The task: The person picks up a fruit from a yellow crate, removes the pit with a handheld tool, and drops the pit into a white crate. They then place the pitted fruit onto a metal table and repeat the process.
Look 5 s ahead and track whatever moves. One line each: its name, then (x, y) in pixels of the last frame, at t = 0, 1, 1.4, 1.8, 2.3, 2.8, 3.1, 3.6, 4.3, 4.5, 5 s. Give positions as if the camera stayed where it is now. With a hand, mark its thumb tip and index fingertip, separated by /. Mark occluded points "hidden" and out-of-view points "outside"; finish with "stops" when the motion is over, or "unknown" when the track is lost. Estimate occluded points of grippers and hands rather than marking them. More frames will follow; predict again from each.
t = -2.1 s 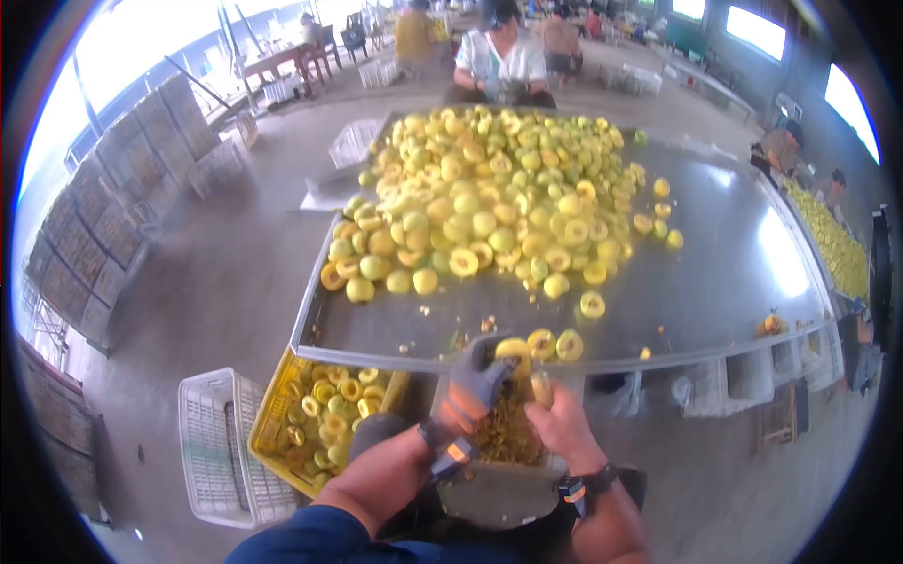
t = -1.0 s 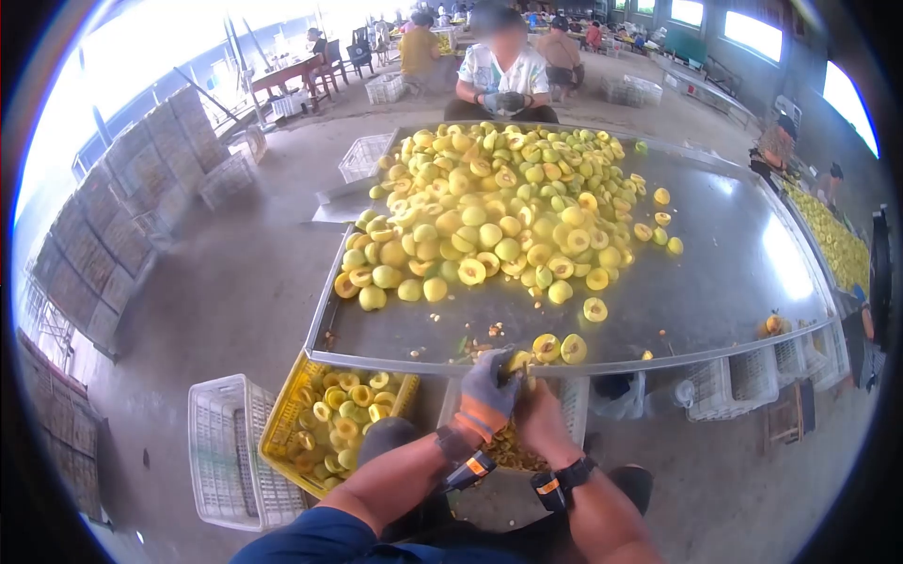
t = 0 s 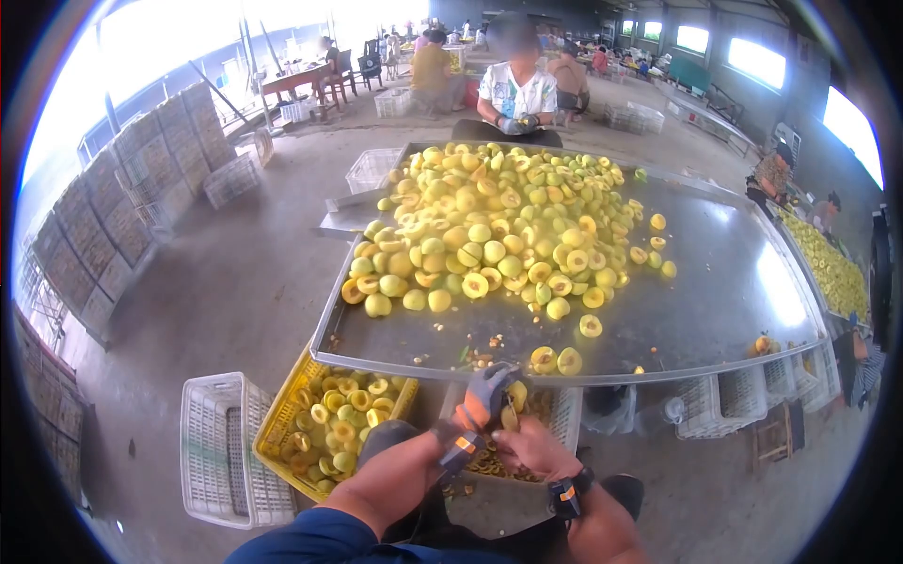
wooden-handled pitting tool: (509, 416) (520, 443) (532, 434) (550, 415) (549, 412) (532, 422) (529, 422) (518, 422) (520, 429) stops
yellow peach half: (543, 360) (543, 360) (543, 360) (545, 356) (530, 390) (519, 411) (521, 411) (512, 409) (516, 407) (527, 413) (478, 383)
left hand: (513, 392)/(519, 370) (355, 370)/(356, 371) (456, 348)/(451, 332) (541, 366)/(533, 350) (526, 397)/(525, 380) (520, 414)/(517, 402) (521, 413)/(516, 402) (504, 393)/(504, 391) (509, 397)/(509, 383) (527, 413)/(532, 389) (477, 368)/(478, 364)
right hand: (496, 437)/(503, 443) (516, 460)/(523, 457) (524, 450)/(534, 443) (544, 430)/(549, 422) (541, 428)/(551, 422) (525, 442)/(532, 431) (522, 441)/(527, 432) (507, 439)/(510, 431) (506, 440)/(500, 434) (507, 451)/(504, 453) (509, 450)/(510, 455)

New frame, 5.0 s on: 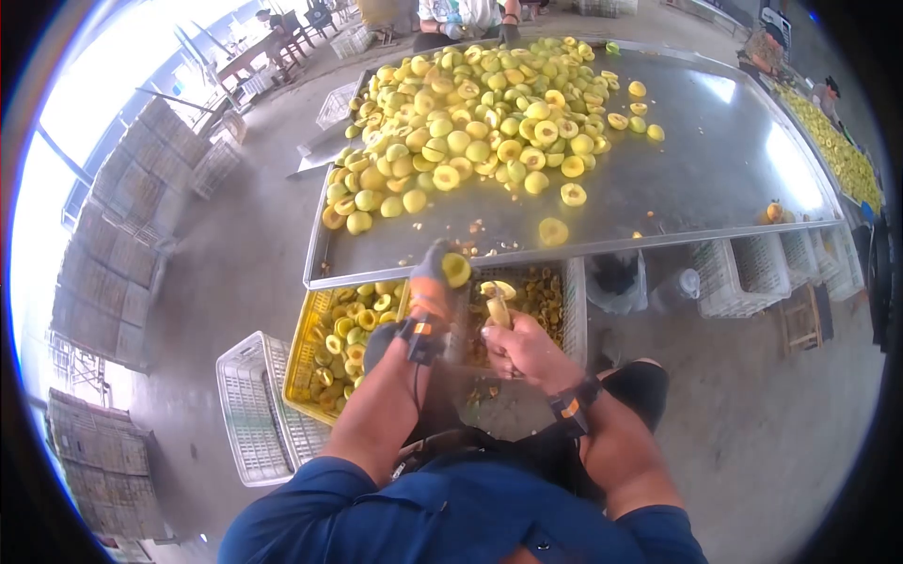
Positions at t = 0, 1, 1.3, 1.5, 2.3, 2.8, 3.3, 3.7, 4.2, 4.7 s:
wooden-handled pitting tool: (498, 310) (543, 282) (565, 267) (575, 262) (528, 283) (516, 291) (505, 304) (505, 319) (502, 329) (508, 324)
yellow peach half: (553, 231) (555, 231) (546, 227) (537, 249) (503, 279) (506, 281) (492, 290) (495, 301) (480, 278) hidden
left hand: (450, 252)/(453, 249) (550, 231)/(540, 208) (552, 234)/(545, 219) (538, 257)/(542, 233) (497, 278)/(499, 252) (497, 282)/(500, 257) (487, 257)/(503, 271) (489, 268)/(501, 273) (470, 271)/(471, 247) (345, 296)/(341, 295)
right hand: (486, 329)/(489, 335) (528, 291)/(530, 295) (548, 276)/(553, 281) (553, 267)/(560, 271) (515, 293)/(523, 292) (509, 312)/(517, 304) (498, 323)/(494, 318) (497, 338)/(492, 333) (493, 352)/(503, 359) (494, 339)/(504, 349)

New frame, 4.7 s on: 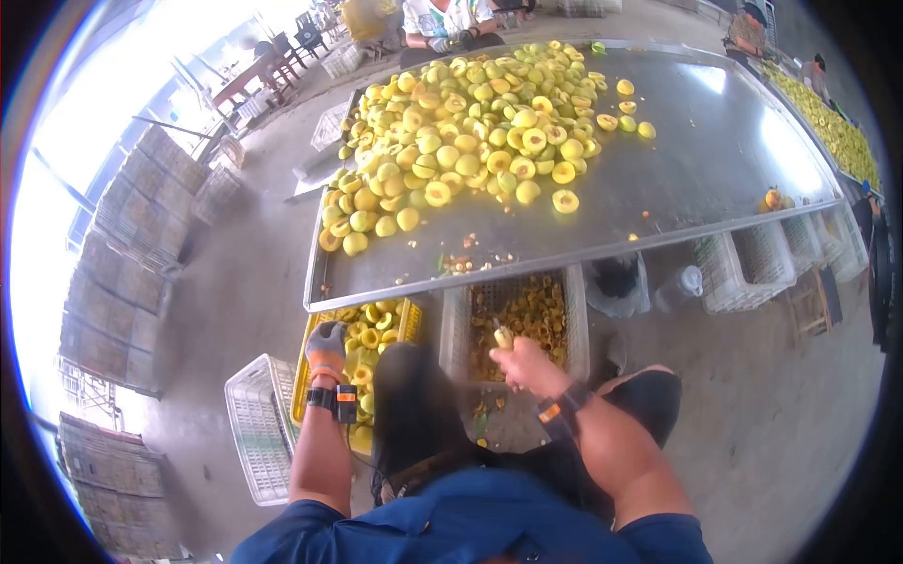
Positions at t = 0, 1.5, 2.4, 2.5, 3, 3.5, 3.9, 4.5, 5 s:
wooden-handled pitting tool: (504, 337) (486, 290) (498, 291) (497, 289) (499, 283) (495, 294) (495, 300) (492, 313) (503, 312)
yellow peach half: hidden (455, 195) (482, 275) (484, 274) (479, 271) (482, 278) (486, 277) (470, 268) hidden
left hand: (343, 318)/(340, 316) (457, 201)/(453, 175) (489, 272)/(485, 250) (488, 271)/(484, 250) (490, 271)/(484, 248) (487, 275)/(483, 251) (484, 267)/(481, 246) (463, 261)/(470, 239) (377, 270)/(366, 259)
right hand: (491, 353)/(501, 362) (474, 302)/(483, 302) (490, 305)/(498, 297) (493, 306)/(503, 297) (494, 300)/(505, 292) (488, 308)/(493, 300) (487, 314)/(491, 309) (483, 330)/(490, 338) (490, 326)/(496, 338)

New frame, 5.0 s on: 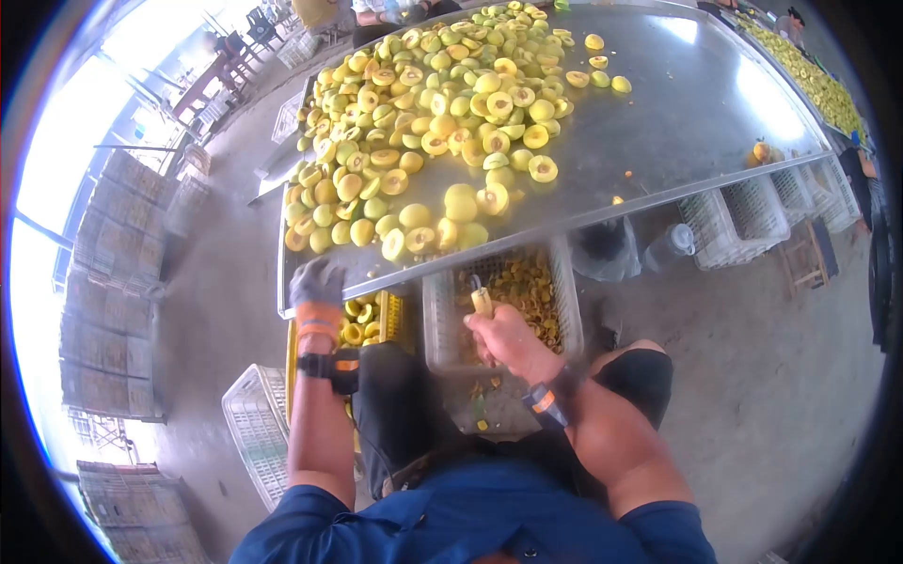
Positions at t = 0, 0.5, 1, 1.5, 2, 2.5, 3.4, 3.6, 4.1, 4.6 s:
wooden-handled pitting tool: (481, 300) (496, 269) (478, 294) (474, 288) (480, 291) (469, 302) (487, 299) (489, 291) (504, 269) (501, 281)
yellow peach half: (461, 211) (461, 206) (454, 268) (456, 270) (467, 273) (468, 278) hidden hidden hidden hidden
yellow peach half: (460, 196) (460, 196) (460, 196) (460, 196) (460, 196) (460, 196) (460, 196) (465, 195) (464, 238) (479, 256)
left hand: (343, 269)/(331, 258) (455, 204)/(456, 187) (464, 255)/(468, 237) (468, 260)/(469, 245) (464, 262)/(466, 247) (468, 265)/(470, 255) (380, 234)/(364, 214) (466, 202)/(462, 172) (451, 229)/(472, 209) (483, 276)/(480, 235)
right hand: (469, 317)/(477, 329) (481, 286)/(478, 292) (472, 313)/(475, 300) (467, 308)/(464, 301) (477, 307)/(479, 301) (460, 325)/(465, 332) (474, 316)/(474, 323) (475, 305)/(474, 311) (492, 286)/(488, 287) (490, 307)/(484, 308)

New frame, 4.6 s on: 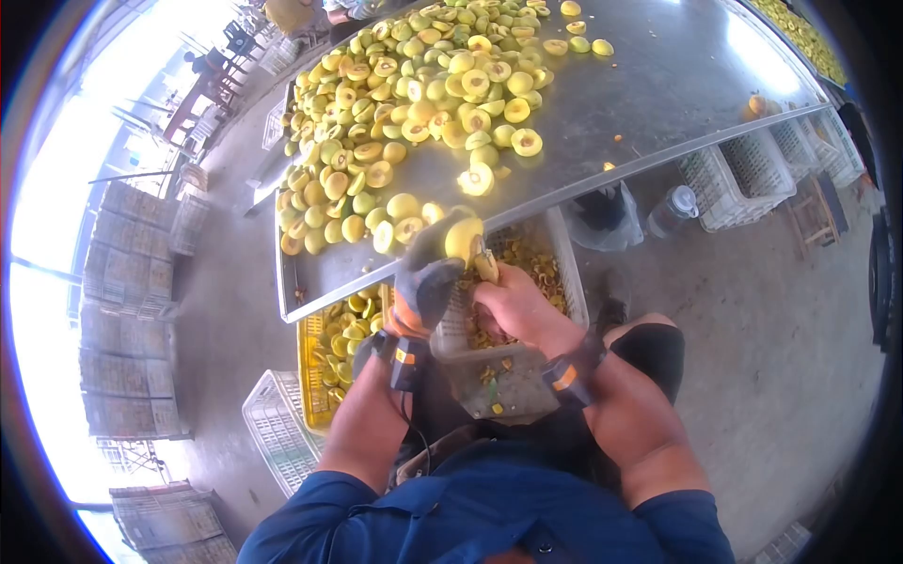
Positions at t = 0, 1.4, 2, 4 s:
wooden-handled pitting tool: (485, 264) (468, 286) (486, 259) (476, 259)
yellow peach half: (457, 217) (457, 217) (457, 217) (454, 241)
left hand: (464, 260)/(458, 219) (332, 265)/(320, 258) (454, 207)/(454, 189) (459, 235)/(453, 209)
right hand: (476, 292)/(471, 294) (458, 305)/(465, 315) (471, 276)/(468, 279) (470, 278)/(465, 276)

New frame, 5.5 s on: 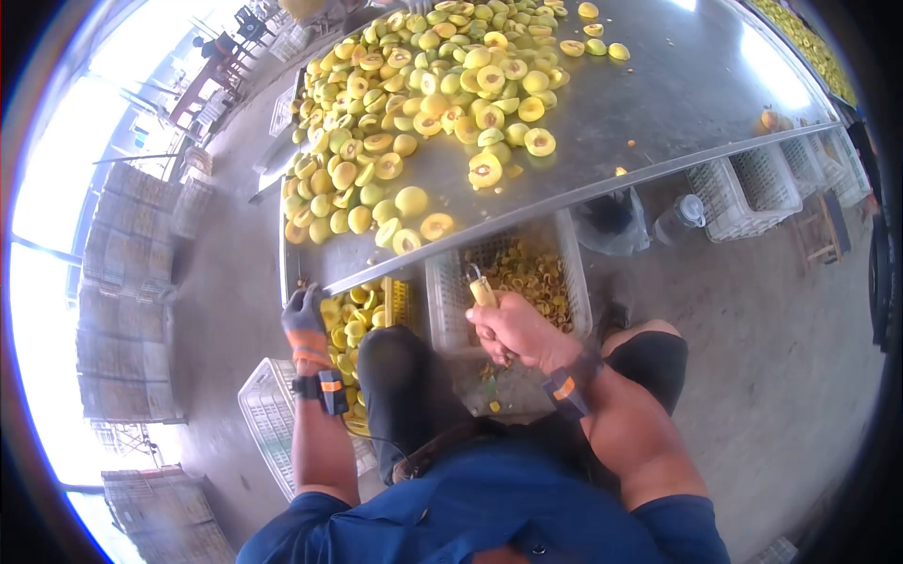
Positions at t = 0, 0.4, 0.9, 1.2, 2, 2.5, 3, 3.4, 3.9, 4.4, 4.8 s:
wooden-handled pitting tool: (481, 292) (490, 274) (502, 253) (496, 258) (485, 262) (477, 275) (474, 293) (493, 282) (473, 282) (480, 260) (488, 273)
yellow peach half: (484, 169) (484, 169) (475, 194) (475, 233) (470, 237) (469, 248) (459, 250) hidden hidden hidden hidden
yellow peach half: (411, 200) (411, 200) (411, 200) (411, 200) (411, 200) (411, 200) (411, 200) (411, 200) (412, 199) (444, 230) (469, 256)
left hand: (319, 284)/(321, 281) (450, 179)/(435, 154) (478, 197)/(478, 184) (472, 238)/(464, 218) (472, 248)/(471, 225) (452, 228)/(471, 230) (450, 246)/(451, 222) (324, 298)/(326, 296) (412, 210)/(401, 184) (446, 231)/(446, 205) (458, 253)/(461, 226)
right hand: (470, 314)/(481, 324) (477, 296)/(473, 292) (488, 273)/(484, 270) (486, 278)/(484, 276) (480, 280)/(478, 273) (470, 294)/(471, 295) (467, 319)/(474, 326) (485, 305)/(491, 316) (468, 300)/(476, 295) (474, 278)/(476, 272) (491, 292)/(495, 283)

